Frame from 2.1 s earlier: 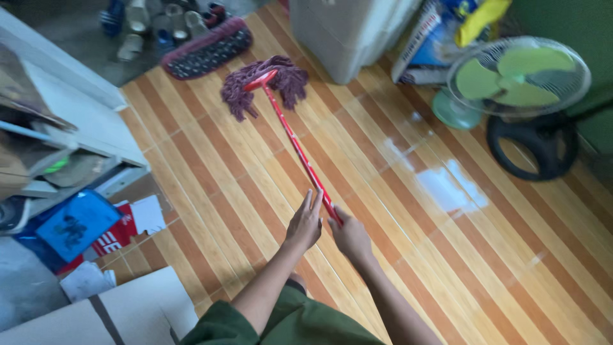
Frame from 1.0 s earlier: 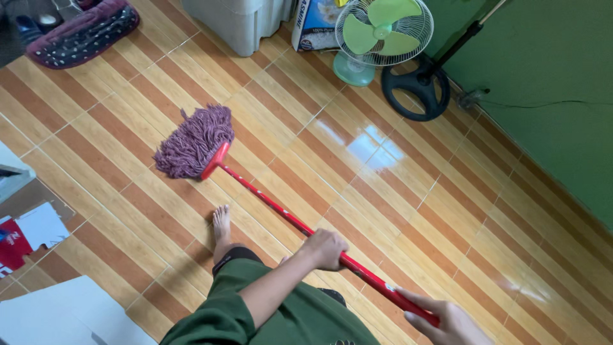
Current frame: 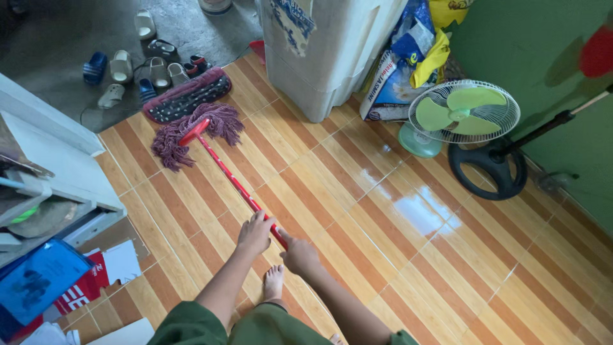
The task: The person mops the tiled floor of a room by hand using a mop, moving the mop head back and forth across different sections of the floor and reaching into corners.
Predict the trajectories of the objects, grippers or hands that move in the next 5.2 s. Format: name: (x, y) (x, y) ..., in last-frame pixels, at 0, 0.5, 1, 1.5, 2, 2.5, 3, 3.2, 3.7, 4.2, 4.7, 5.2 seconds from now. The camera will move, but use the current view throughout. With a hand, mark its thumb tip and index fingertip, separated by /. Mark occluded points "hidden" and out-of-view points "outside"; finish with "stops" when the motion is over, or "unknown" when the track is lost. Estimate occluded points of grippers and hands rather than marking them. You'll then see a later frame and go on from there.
red-handled mop with purple strings: (222, 167) (296, 263) (315, 290) (200, 200) (191, 202) (269, 301) (233, 271) (194, 238) (174, 218) (264, 302) (270, 322) (145, 233)
left hand: (267, 237)/(272, 219) outside outside (271, 250)/(266, 252) (259, 277)/(260, 264) outside outside (265, 299)/(260, 302) (242, 289)/(241, 287) outside outside (202, 307)/(186, 285)
right hand: (281, 255)/(280, 226) outside outside (269, 283)/(275, 266) (263, 296)/(267, 274) outside outside outside/(262, 311) (243, 327)/(244, 294) outside outside (213, 309)/(217, 285)

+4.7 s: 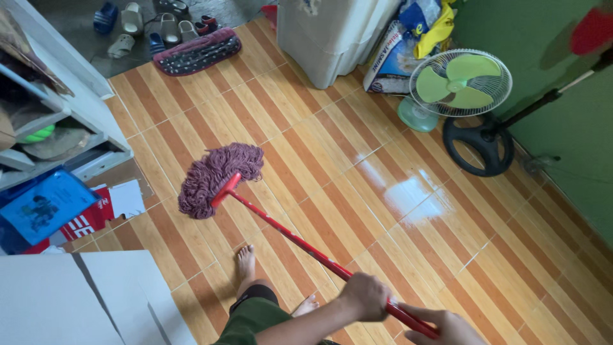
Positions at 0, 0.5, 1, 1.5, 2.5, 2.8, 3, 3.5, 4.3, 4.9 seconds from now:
red-handled mop with purple strings: (274, 223) (168, 138) (155, 125) (246, 229) (186, 210) (191, 212) (221, 239) outside (201, 219) (212, 210)
left hand: (391, 299)/(378, 305) (215, 207)/(202, 186) (213, 234)/(200, 218) (314, 303)/(310, 296) (230, 275)/(230, 252) (240, 309)/(246, 271) outside/(292, 305) outside (236, 288)/(238, 270) (271, 296)/(277, 282)
right hand: (407, 335)/(398, 303) (225, 207)/(229, 191) (224, 199)/(218, 175) outside/(355, 331) (234, 316)/(240, 283) (257, 327)/(260, 298) outside/(307, 343) outside (250, 330)/(248, 314) (278, 310)/(277, 302)

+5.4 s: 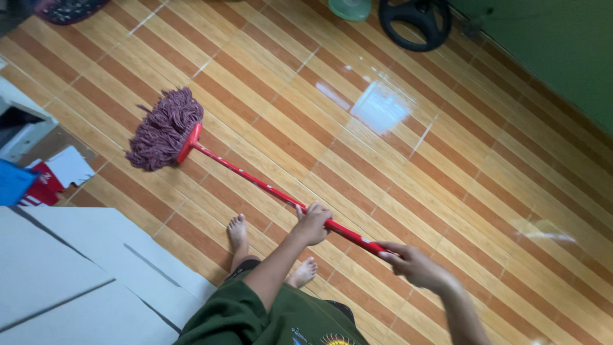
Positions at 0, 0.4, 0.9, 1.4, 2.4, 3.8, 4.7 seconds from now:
red-handled mop with purple strings: (243, 173) (294, 201) (238, 163) (125, 77) (224, 128) (186, 62) (224, 78)
left hand: (329, 231)/(331, 222) (372, 263)/(383, 267) (301, 219)/(307, 221) (205, 161)/(200, 141) (289, 190)/(271, 159) (246, 127)/(229, 105) (282, 146)/(281, 132)
right hand: (381, 254)/(371, 246) (460, 324)/(449, 299) (350, 265)/(350, 246) (212, 153)/(216, 142) (340, 189)/(335, 181) (255, 135)/(256, 120) (312, 157)/(311, 143)

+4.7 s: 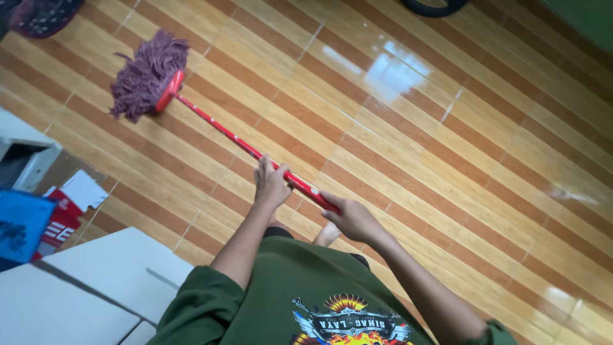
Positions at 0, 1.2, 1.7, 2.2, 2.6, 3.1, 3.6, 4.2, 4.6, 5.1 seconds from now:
red-handled mop with purple strings: (218, 127) (253, 133) (150, 57) (215, 85) (328, 149) (364, 172) (263, 99) (185, 43) (242, 81) (352, 166)
left hand: (291, 185)/(288, 169) (323, 222)/(320, 218) (210, 117)/(211, 109) (295, 152)/(296, 146) (416, 237)/(416, 228) (455, 271)/(450, 259) (335, 183)/(337, 182) (252, 131)/(256, 115) (315, 159)/(322, 154) (437, 270)/(454, 279)
right hand: (323, 214)/(321, 192) (349, 246)/(350, 232) (222, 124)/(226, 118) (320, 160)/(320, 160) (461, 254)/(460, 253) (499, 298)/(494, 284) (363, 199)/(365, 193) (261, 132)/(268, 134) (336, 170)/(339, 170) (481, 300)/(474, 296)

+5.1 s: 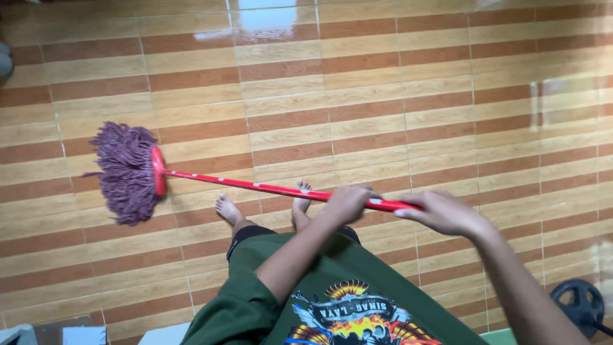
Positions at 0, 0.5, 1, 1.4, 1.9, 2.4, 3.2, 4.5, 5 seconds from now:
red-handled mop with purple strings: (224, 181) (242, 171) (73, 126) (4, 112) (139, 148) (276, 185) (176, 113) (306, 155) (330, 165)
left hand: (364, 203)/(382, 199) (384, 234)/(400, 237) (211, 173)/(212, 174) (136, 152)/(138, 151) (264, 191)/(268, 187) (404, 278)/(421, 278) (285, 192)/(297, 190) (411, 256)/(402, 249) (423, 289)/(413, 283)
right hand: (398, 215)/(398, 209) (423, 249)/(427, 236) (214, 180)/(224, 174) (139, 162)/(153, 157) (288, 204)/(295, 206) (455, 310)/(448, 299) (310, 206)/(311, 201) (465, 285)/(459, 280) (470, 322)/(470, 316)

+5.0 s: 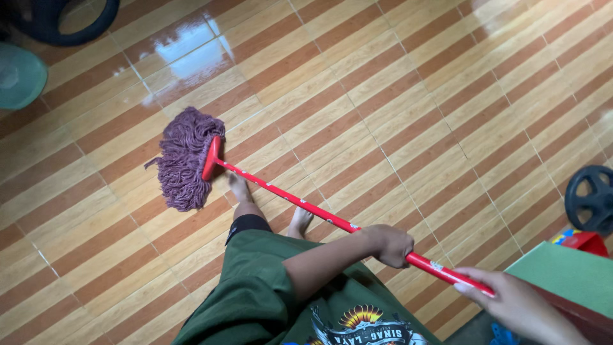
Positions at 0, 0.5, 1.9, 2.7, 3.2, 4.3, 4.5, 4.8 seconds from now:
red-handled mop with purple strings: (274, 190) (142, 129) (332, 153) (178, 62) (179, 51) (340, 150) (305, 100) (261, 41)
left hand: (406, 266)/(397, 264) (261, 183)/(261, 183) (451, 226)/(446, 222) (260, 127)/(254, 107) (260, 123)/(254, 98) (419, 227)/(421, 228) (367, 173)/(369, 172) (312, 115)/(311, 103)
right hand: (452, 285)/(456, 275) (286, 188)/(291, 185) (509, 260)/(503, 246) (283, 149)/(282, 138) (283, 129)/(283, 128) (480, 300)/(473, 286) (428, 227)/(422, 211) (359, 142)/(352, 133)

